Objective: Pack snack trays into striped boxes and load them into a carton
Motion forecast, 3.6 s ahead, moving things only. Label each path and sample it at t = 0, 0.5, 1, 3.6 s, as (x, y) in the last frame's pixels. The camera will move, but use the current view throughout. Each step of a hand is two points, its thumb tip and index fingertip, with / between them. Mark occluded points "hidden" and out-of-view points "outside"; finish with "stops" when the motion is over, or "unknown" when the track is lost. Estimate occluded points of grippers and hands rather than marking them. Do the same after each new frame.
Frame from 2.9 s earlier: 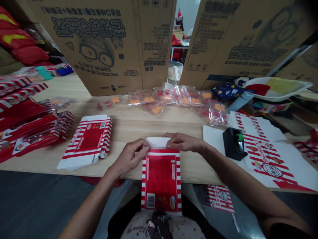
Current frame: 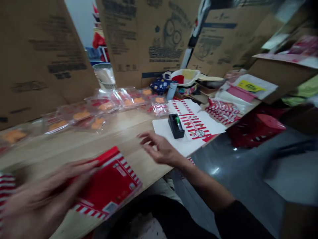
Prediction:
right hand: (145, 145)/(139, 139) (180, 127)/(181, 128) (181, 138)/(182, 142) (115, 192)/(112, 188)

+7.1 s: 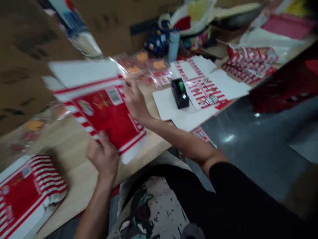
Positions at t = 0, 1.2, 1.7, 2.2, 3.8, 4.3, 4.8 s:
red striped snack box: (102, 112) (113, 170) (113, 175) (111, 174) hidden hidden (102, 135)
left hand: (104, 136)/(109, 143) (85, 154)/(92, 147) (90, 159)/(96, 153) (77, 155)/(91, 148) unknown

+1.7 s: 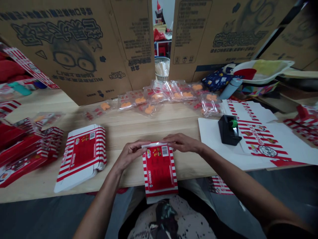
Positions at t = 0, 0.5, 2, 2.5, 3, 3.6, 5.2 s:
red striped snack box: (160, 170) (161, 168) hidden hidden (174, 134) (165, 136) (142, 153)
clear plastic snack tray: (148, 110) (148, 110) (148, 110) (148, 110) (148, 110) (148, 110) (158, 114)
left hand: (148, 147)/(150, 144) (147, 139)/(150, 139) unknown
right hand: (167, 146)/(159, 144) (169, 143)/(170, 140) (259, 132)/(257, 133) (235, 128)/(236, 130) (237, 147)/(237, 148) (167, 135)/(165, 119) (160, 119)/(159, 114)

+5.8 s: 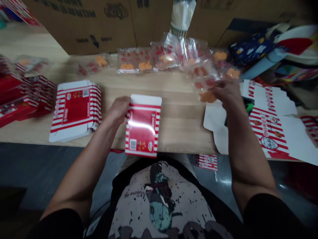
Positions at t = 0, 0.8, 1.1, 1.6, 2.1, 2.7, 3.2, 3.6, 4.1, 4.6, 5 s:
red striped snack box: (143, 127) (152, 140) (154, 142) (152, 144) (148, 144) (146, 145) (146, 117) (149, 103) (148, 99) (152, 102) (153, 105)
clear plastic snack tray: (205, 81) (173, 87) (163, 91) (157, 93) (156, 95) (146, 117) (146, 102) (149, 99) (147, 93) (152, 89) hidden
left hand: (134, 101)/(131, 105) (144, 107)/(144, 107) (147, 109)/(146, 108) (145, 111)/(144, 105) (141, 113)/(141, 109) (142, 122)/(133, 105) (132, 116)/(133, 104) (137, 108)/(136, 104) (129, 99)/(129, 90) (131, 92)/(135, 97) (136, 97)/(141, 98)
right hand: (210, 88)/(208, 87) (177, 102)/(175, 99) (172, 106)/(172, 108) (171, 81)/(169, 62) (171, 92)/(176, 71) (161, 119)/(156, 119) (170, 111)/(159, 103) (171, 106)/(164, 105) (169, 101)/(163, 100) (172, 100)/(165, 94) (174, 96)/(163, 91)

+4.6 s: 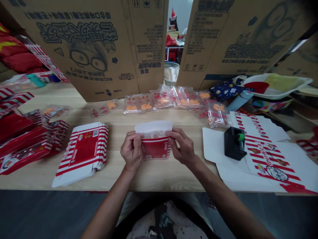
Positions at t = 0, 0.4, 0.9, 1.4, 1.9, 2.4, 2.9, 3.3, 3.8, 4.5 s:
red striped snack box: (155, 143) (156, 147) (157, 147) (160, 150) (159, 153) (172, 149) (177, 148) (178, 149) (174, 149) (167, 146)
left hand: (139, 136)/(142, 139) (143, 143)/(147, 141) (152, 143)/(143, 137) (152, 145)/(148, 140) (151, 156)/(154, 152) (174, 144)/(179, 137) (181, 146)/(182, 140) (182, 149)/(180, 148) (167, 150)/(175, 149) (169, 145)/(163, 138)
right hand: (172, 140)/(166, 136) (172, 138)/(163, 135) (173, 143)/(163, 134) (175, 139)/(171, 139) (182, 149)/(174, 151) (240, 146)/(239, 140) (250, 147)/(248, 148) (241, 154)/(244, 160) (213, 163)/(205, 156) (171, 147)/(169, 131)

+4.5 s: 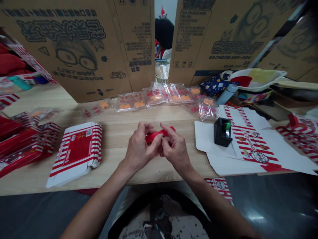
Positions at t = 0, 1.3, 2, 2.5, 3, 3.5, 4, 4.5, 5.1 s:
red striped snack box: (159, 138) (125, 134) (113, 122) stops
black tape dispenser: (223, 132) hidden (225, 123) (240, 130) (287, 133) (261, 135) stops
flat white and red striped carton blank: (239, 135) (239, 135) (239, 135) (246, 134) (182, 114) (162, 138) (160, 137) (159, 137) (161, 136)
left hand: (159, 136)/(153, 130) (111, 155)/(117, 147) (163, 129)/(161, 128) (220, 139)/(215, 134) (146, 84)/(141, 81) (162, 127)/(157, 127) (164, 130)/(157, 125) (142, 130)/(137, 129) (162, 134)/(156, 130)
right hand: (161, 138)/(160, 124) (153, 146)/(151, 143) (218, 135)/(232, 121) (248, 132)/(253, 130) (283, 140)/(317, 136) (186, 141)/(187, 143) (186, 141)/(185, 140) (181, 159)/(182, 148) (178, 162)/(178, 149)

